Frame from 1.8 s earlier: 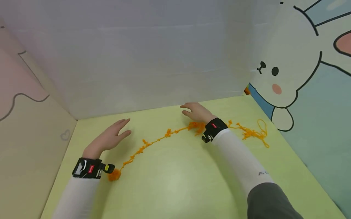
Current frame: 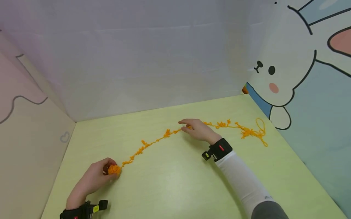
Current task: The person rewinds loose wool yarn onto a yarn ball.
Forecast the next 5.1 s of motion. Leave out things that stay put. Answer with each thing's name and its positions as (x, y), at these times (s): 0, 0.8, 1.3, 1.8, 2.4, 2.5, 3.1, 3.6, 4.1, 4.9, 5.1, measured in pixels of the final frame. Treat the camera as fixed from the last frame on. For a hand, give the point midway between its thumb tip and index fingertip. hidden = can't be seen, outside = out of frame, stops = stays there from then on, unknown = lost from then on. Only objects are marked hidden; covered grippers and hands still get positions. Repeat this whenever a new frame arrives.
orange yarn ball: (115, 170) (154, 126) (148, 121) (156, 129) (163, 134) (164, 135) (162, 136) (154, 126) (152, 123) (158, 130) (162, 134)
loose orange yarn strand: (190, 127) (197, 126) (196, 125) (197, 124) (201, 123) (201, 123) (200, 123) (196, 125) (197, 125) (198, 124) (201, 122)
left hand: (118, 169) (154, 125) (149, 121) (157, 129) (163, 136) (163, 137) (161, 137) (152, 126) (150, 123) (158, 130) (161, 135)
right hand: (179, 126) (157, 128) (158, 138) (164, 134) (167, 131) (167, 130) (164, 130) (161, 135) (160, 141) (165, 139) (168, 134)

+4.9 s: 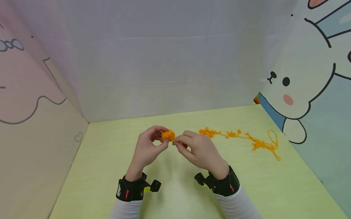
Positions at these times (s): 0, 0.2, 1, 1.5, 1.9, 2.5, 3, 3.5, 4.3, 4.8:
orange yarn ball: (168, 136) (172, 141) (174, 149) (170, 140) (161, 127) (162, 127) (172, 137) (177, 148) (173, 147) (167, 136)
left hand: (168, 136) (171, 141) (173, 149) (168, 140) (159, 128) (162, 127) (171, 138) (177, 150) (170, 149) (165, 136)
right hand: (175, 145) (178, 141) (177, 140) (175, 143) (170, 147) (172, 153) (179, 142) (182, 137) (176, 139) (171, 147)

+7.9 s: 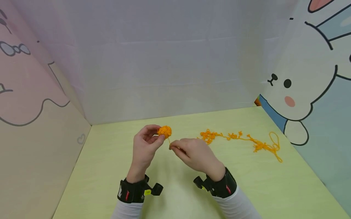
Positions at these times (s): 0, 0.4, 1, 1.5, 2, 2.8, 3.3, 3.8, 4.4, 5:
orange yarn ball: (165, 132) (167, 133) (176, 145) (179, 153) (172, 143) (167, 132) (174, 142) (178, 149) (170, 136) (170, 130)
left hand: (162, 133) (165, 134) (175, 145) (177, 154) (169, 143) (165, 134) (173, 143) (176, 150) (166, 136) (167, 133)
right hand: (171, 149) (173, 154) (182, 142) (181, 141) (177, 145) (174, 151) (179, 142) (179, 141) (173, 148) (176, 155)

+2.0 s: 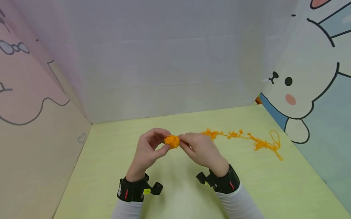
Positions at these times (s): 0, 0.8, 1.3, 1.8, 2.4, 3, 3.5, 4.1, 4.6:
orange yarn ball: (172, 142) (168, 131) (175, 140) (178, 148) (171, 135) (170, 129) (182, 147) (183, 150) (170, 131)
left hand: (169, 142) (165, 133) (174, 142) (176, 149) (167, 135) (168, 132) (180, 148) (178, 151) (166, 133)
right hand: (177, 144) (175, 150) (180, 141) (179, 140) (173, 147) (176, 154) (182, 141) (181, 140) (175, 146)

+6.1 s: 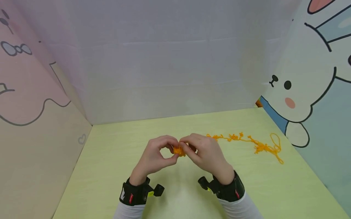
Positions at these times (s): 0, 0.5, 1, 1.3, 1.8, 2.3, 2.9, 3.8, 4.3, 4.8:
orange yarn ball: (179, 151) (179, 152) (172, 141) (169, 136) (175, 144) (180, 151) (171, 138) (166, 133) (175, 141) (180, 149)
left hand: (178, 153) (175, 155) (168, 140) (167, 135) (175, 146) (177, 154) (171, 138) (166, 133) (176, 140) (179, 150)
right hand: (180, 146) (180, 144) (177, 146) (175, 151) (178, 149) (179, 145) (177, 147) (175, 153) (179, 144) (180, 141)

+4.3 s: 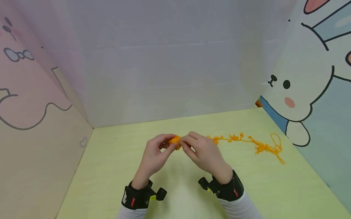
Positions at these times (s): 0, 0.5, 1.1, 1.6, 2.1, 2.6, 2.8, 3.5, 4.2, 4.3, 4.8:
orange yarn ball: (175, 142) (180, 150) (172, 140) (168, 133) (172, 137) (178, 149) (179, 149) (178, 150) (161, 132) (161, 132) (169, 135)
loose orange yarn strand: (216, 139) (220, 138) (213, 141) (212, 142) (213, 142) (218, 139) (218, 140) (218, 139) (211, 145) stops
left hand: (177, 141) (179, 151) (171, 140) (167, 133) (173, 138) (180, 150) (179, 151) (176, 150) (159, 133) (159, 133) (167, 138)
right hand: (180, 145) (181, 142) (178, 146) (177, 152) (178, 150) (181, 146) (180, 145) (181, 144) (170, 158) (170, 159) (174, 156)

